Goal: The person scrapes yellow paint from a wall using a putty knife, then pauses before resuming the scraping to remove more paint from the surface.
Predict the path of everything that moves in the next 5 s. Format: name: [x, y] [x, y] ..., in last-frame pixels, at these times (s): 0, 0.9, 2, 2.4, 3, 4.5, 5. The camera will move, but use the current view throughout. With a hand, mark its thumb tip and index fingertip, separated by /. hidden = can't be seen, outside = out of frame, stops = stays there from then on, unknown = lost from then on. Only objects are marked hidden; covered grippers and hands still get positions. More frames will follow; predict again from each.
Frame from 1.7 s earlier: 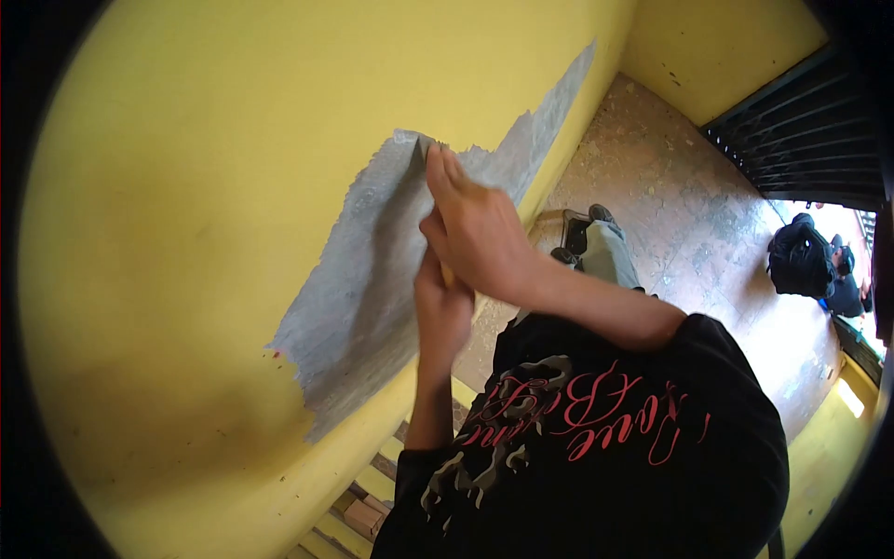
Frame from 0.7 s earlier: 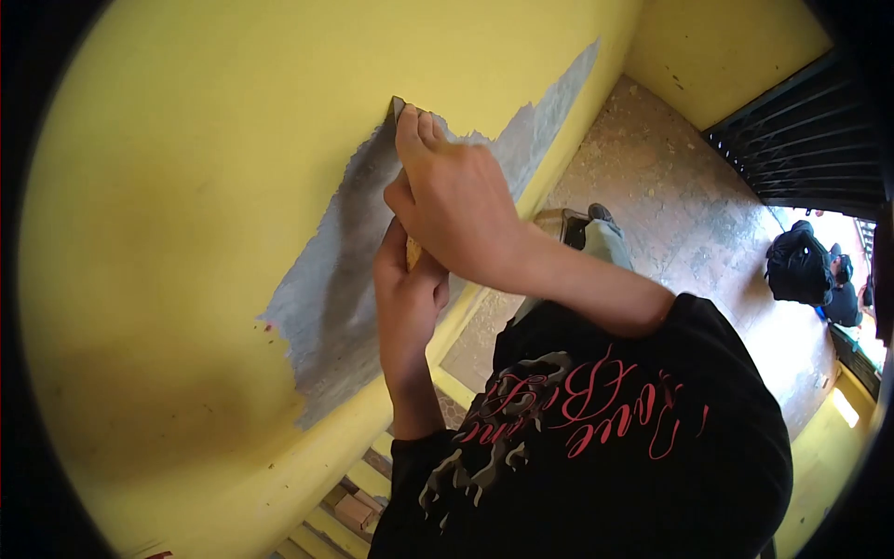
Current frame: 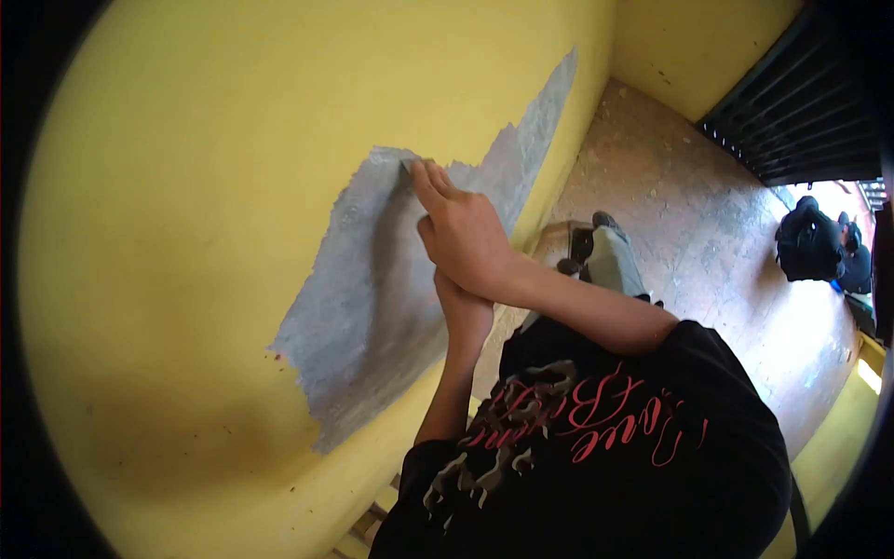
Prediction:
metal putty knife with yellow handle: [409, 168] [430, 164] [427, 185] [415, 161] [413, 184] [425, 157] [417, 166]
left hand: [484, 260]/[474, 249] [463, 250]/[456, 231] [490, 256]/[478, 244] [459, 261]/[440, 238] [463, 264]/[460, 254] [483, 246]/[469, 228] [487, 255]/[472, 243]

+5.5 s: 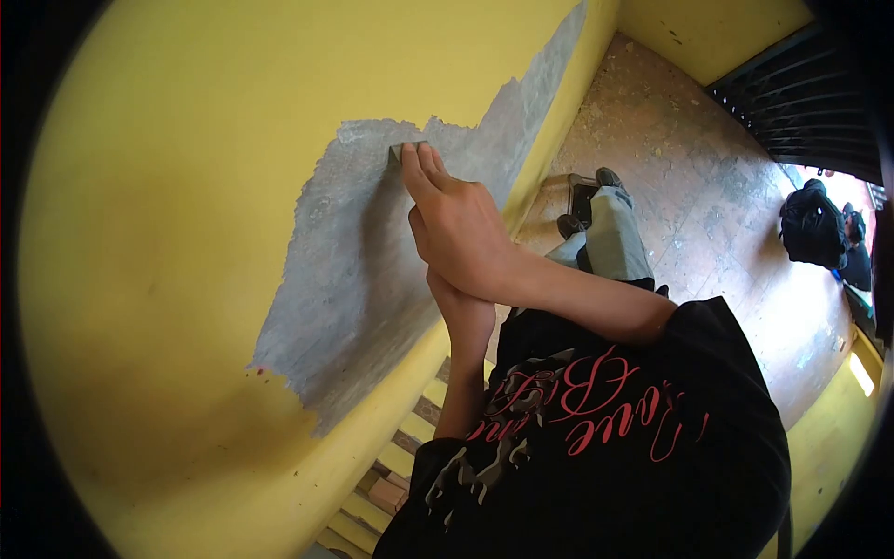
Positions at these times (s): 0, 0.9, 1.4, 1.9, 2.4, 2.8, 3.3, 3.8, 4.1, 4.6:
metal putty knife with yellow handle: [398, 154] [394, 135] [394, 143] [390, 147] [400, 128] [394, 154] [398, 140] [398, 133] [406, 110] [382, 155]
left hand: [482, 247]/[469, 230] [465, 237]/[446, 220] [462, 240]/[442, 219] [472, 241]/[443, 222] [482, 228]/[445, 216] [456, 241]/[444, 241] [478, 237]/[457, 227] [475, 223]/[443, 202] [471, 219]/[440, 193] [449, 241]/[438, 223]
right hand: [424, 208]/[411, 151] [416, 197]/[410, 137] [412, 197]/[410, 139] [402, 198]/[409, 130] [387, 216]/[417, 129] [392, 211]/[414, 132] [401, 206]/[415, 134] [425, 195]/[415, 131] [428, 185]/[416, 124] [409, 213]/[399, 150]

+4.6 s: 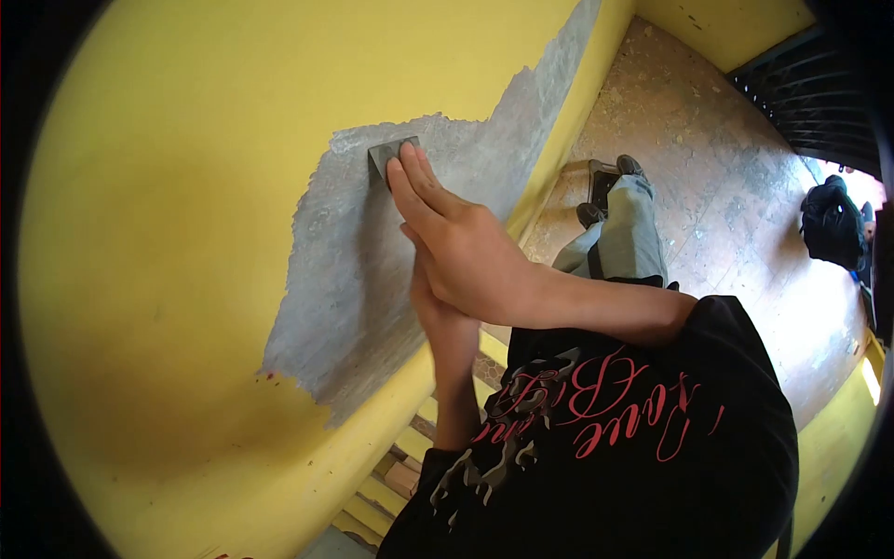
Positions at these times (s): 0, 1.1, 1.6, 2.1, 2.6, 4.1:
metal putty knife with yellow handle: [384, 158] [349, 146] [367, 125] [365, 135] [359, 134] [353, 133]
left hand: [457, 245]/[446, 224] [423, 283]/[423, 256] [424, 261]/[423, 233] [443, 264]/[444, 248] [432, 267]/[437, 250] [430, 262]/[435, 245]
right hand: [414, 219]/[400, 155] [384, 231]/[363, 149] unknown

